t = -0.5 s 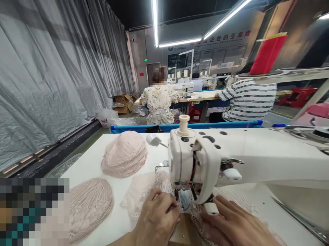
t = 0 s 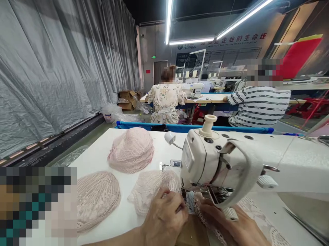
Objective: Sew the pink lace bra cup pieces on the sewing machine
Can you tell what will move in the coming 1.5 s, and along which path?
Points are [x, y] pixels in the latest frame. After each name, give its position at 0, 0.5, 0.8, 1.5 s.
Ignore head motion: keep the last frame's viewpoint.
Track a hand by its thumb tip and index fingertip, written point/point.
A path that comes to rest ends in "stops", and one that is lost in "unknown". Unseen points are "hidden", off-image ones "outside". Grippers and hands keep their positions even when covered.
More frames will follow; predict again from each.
right hand: [210, 213]/[197, 209] [204, 215]/[190, 203] unknown

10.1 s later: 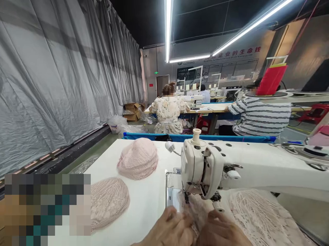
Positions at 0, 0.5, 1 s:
pink lace bra cup piece: [198, 217] outside outside
left hand: [188, 236]/[187, 239] outside/[175, 224] unknown

